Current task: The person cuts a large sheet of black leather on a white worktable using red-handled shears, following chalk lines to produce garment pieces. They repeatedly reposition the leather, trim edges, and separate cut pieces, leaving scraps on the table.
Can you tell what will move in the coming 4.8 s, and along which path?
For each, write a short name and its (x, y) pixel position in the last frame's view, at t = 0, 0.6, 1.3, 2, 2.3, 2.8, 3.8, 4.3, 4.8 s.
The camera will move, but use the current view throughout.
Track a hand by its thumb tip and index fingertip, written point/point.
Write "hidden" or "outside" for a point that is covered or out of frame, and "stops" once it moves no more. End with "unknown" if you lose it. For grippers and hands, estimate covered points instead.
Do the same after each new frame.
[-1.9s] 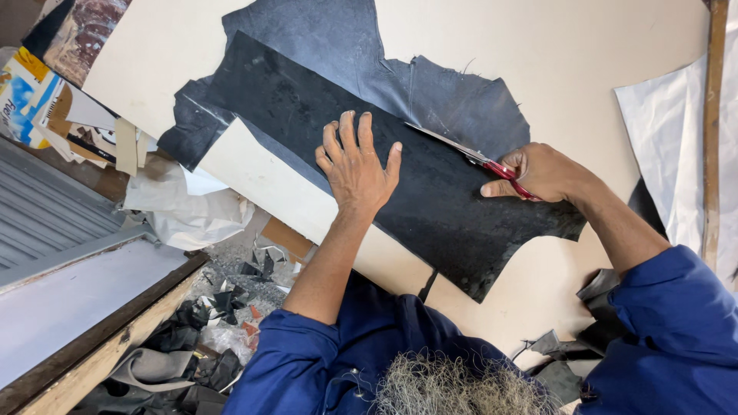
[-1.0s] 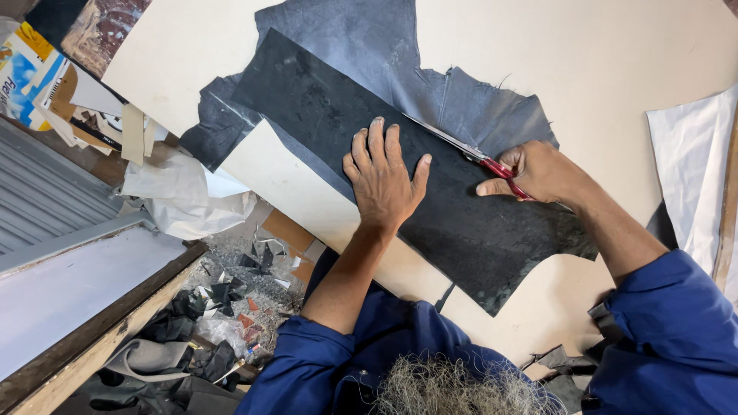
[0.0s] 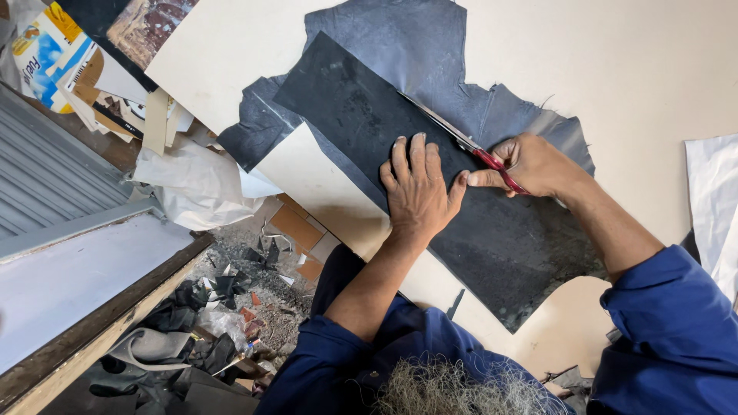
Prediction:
red-handled shears: (469, 145) (431, 117) (401, 94) (365, 64) (514, 168) (593, 351) hidden hidden (631, 374)
long black leather panel: (444, 190) (444, 190) (444, 190) (444, 190) (444, 190) (444, 190) (452, 178) (701, 289) outside
ragged gray-black leather offcut: (455, 90) (455, 90) (455, 90) (455, 90) (455, 90) (516, 115) hidden hidden hidden
left hand: (464, 174)/(429, 143) (467, 178)/(433, 147) (469, 178)/(436, 146) (459, 167)/(425, 139) (452, 148)/(423, 124) (483, 83)/(477, 80) (535, 213)/(556, 200) outside outside
right hand: (465, 181)/(505, 185) (434, 154)/(468, 161) (404, 135)/(443, 138) (372, 103)/(409, 110) (475, 186)/(486, 190) (553, 334)/(538, 340) (579, 310)/(591, 311) (525, 318)/(588, 274) (652, 287)/(710, 245)

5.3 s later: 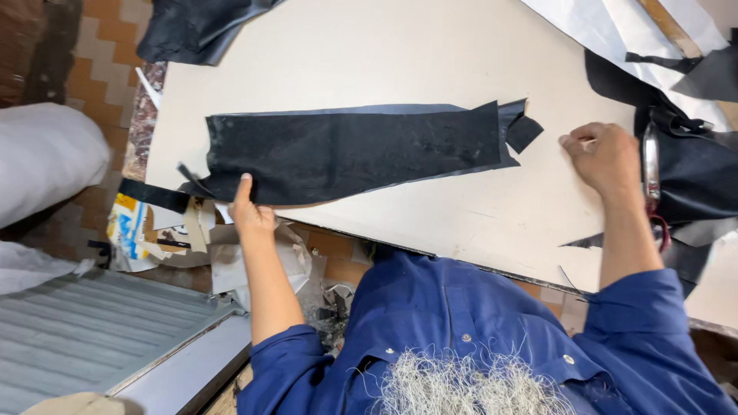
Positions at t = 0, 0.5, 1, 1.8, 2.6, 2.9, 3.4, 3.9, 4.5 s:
long black leather panel: (352, 152) (351, 152) (399, 155) (395, 163) (396, 163) (396, 170) stops
left hand: (247, 166)/(238, 161) (236, 162)/(228, 163) (283, 150)/(270, 153) (314, 180)/(281, 158) (316, 185)/(284, 163) (315, 186)/(283, 164) (315, 184)/(282, 161) stops
right hand: (554, 134)/(570, 132) (504, 95)/(511, 102) (570, 168)/(605, 146) (550, 222)/(563, 206) (555, 214)/(562, 198) (549, 223)/(562, 203) (545, 227)/(558, 205) (544, 219)/(556, 202) (544, 219)/(556, 202)

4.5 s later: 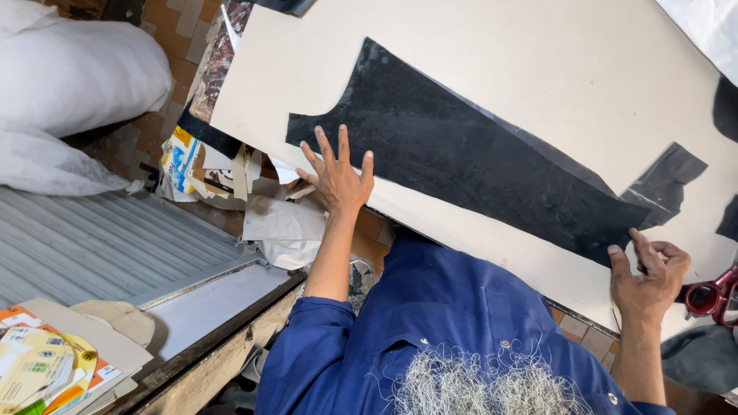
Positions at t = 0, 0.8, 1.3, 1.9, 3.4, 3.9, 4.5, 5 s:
red-handled shears: (717, 293) outside (721, 283) (573, 332) (602, 293) (591, 269) (573, 277) (622, 294)
long black leather panel: (461, 152) (461, 152) (461, 152) (461, 152) (473, 165) (554, 212) (597, 271) (475, 171)
left hand: (372, 153)/(344, 125) (474, 213)/(478, 175) (593, 252)/(617, 232) (587, 271)/(611, 265) (596, 273)/(606, 271) (586, 270)/(595, 267) (599, 289)/(613, 286) (572, 268)/(588, 259)
right hand: (610, 250)/(630, 235) (709, 295)/(737, 290) (696, 305)/(684, 308) (591, 374)/(561, 382) (577, 296)/(573, 323) (558, 285)/(555, 301) (554, 282)/(557, 280) (625, 324)/(605, 329)

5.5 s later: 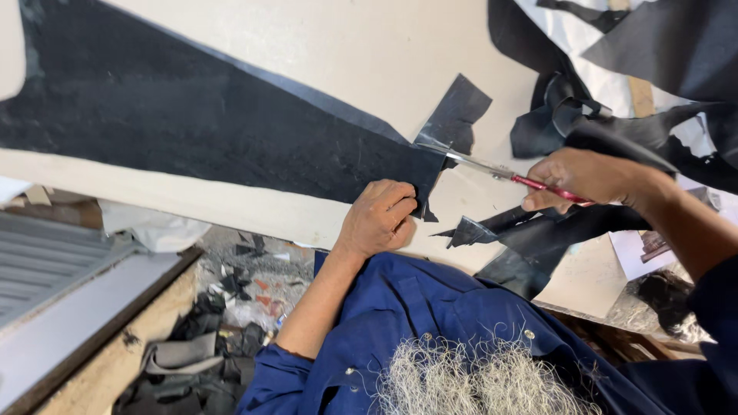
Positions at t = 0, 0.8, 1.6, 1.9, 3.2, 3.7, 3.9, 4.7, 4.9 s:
red-handled shears: (503, 173) (484, 165) (465, 173) (464, 168) (427, 149) (404, 135) (400, 135) (341, 105) (342, 107)
left hand: (405, 215)/(410, 207) (406, 216)/(408, 210) (407, 215)/(407, 210) (323, 161)/(305, 137) (279, 88)/(205, 53) (277, 84)/(198, 48) (279, 87)/(205, 52) (271, 83)/(206, 54) (271, 85)/(209, 54)
right hand: (518, 207)/(550, 208) (499, 204)/(536, 194) (472, 211)/(513, 206) (471, 207)/(509, 204) (429, 191)/(477, 179) (406, 178)/(443, 170) (400, 175)/(439, 171) (346, 149)/(390, 142) (342, 147)/(387, 141)

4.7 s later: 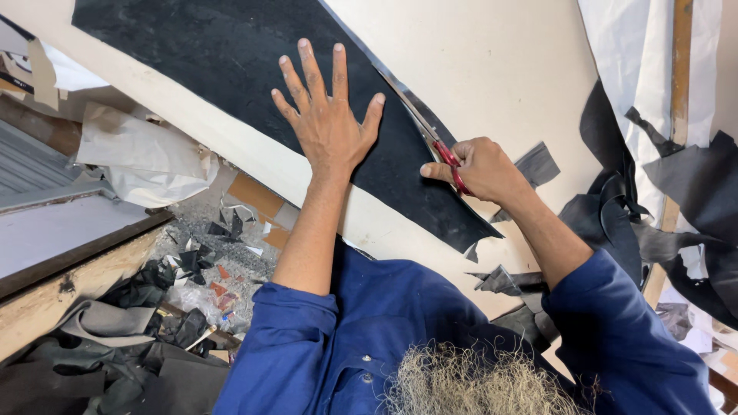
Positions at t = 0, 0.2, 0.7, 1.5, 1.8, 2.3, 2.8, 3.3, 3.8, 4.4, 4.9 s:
red-handled shears: (431, 136) (433, 138) (416, 116) (400, 94) (400, 93) (384, 77) (370, 62) (353, 47) (346, 37) outside outside
long black leather panel: (306, 92) (306, 92) (306, 92) (306, 92) (306, 92) (306, 92) (306, 92) (306, 92) (306, 92) (323, 91) (343, 112)
left hand: (378, 94)/(337, 46) (378, 94)/(339, 47) (376, 87)/(339, 43) (362, 83)/(325, 32) (313, 34)/outside (319, 50)/outside (322, 57)/outside (322, 58)/outside (314, 53)/outside (210, 38)/outside (262, 10)/outside
right hand: (422, 175)/(459, 183) (422, 172)/(458, 181) (405, 151)/(444, 160) (393, 132)/(428, 137) (394, 132)/(430, 140) (382, 122)/(416, 133) (370, 111)/(408, 123) (353, 93)/(392, 109) (348, 80)/(383, 99) (444, 185)/(451, 177) (446, 218)/(460, 218)

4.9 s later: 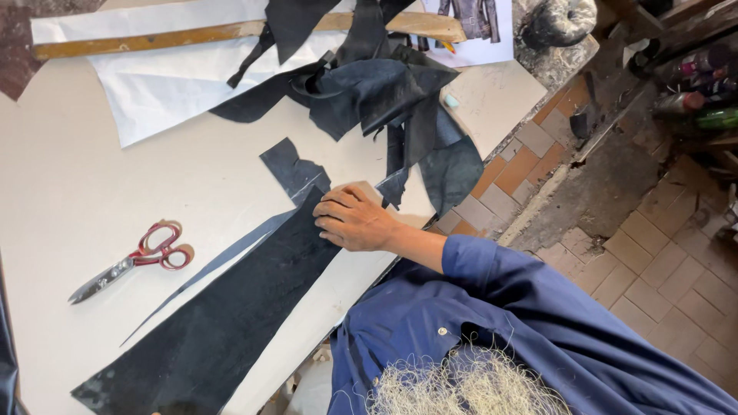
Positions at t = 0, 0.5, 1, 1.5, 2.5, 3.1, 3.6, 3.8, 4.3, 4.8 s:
long black leather panel: (225, 323) (273, 261) (269, 258) (194, 371) outside outside hidden hidden hidden hidden
ragged gray-black leather offcut: (369, 95) (369, 95) (369, 95) (369, 95) (369, 95) (369, 95) (369, 95) (369, 95) (342, 104) (303, 198)
thin leather strip with wide tab: (263, 228) (263, 228) (263, 228) (263, 228) (263, 228) (263, 228) (246, 224) (240, 237) (238, 240) (237, 244)
left hand: (157, 367)/(138, 371) (195, 308)/(179, 311) (223, 303)/(205, 300) outside/(143, 409) outside outside (178, 374)/(145, 368) (263, 286)/(207, 268) (282, 234)/(249, 226) (274, 240)/(246, 234)
right hand: (324, 237)/(322, 227) (332, 241)/(318, 225) (323, 222)/(317, 213) (293, 247)/(285, 241) (210, 361)/(199, 363) (261, 328)/(249, 325) (294, 180)/(293, 148) (297, 233)/(282, 220) (382, 124)/(378, 113) (441, 154)/(452, 130)

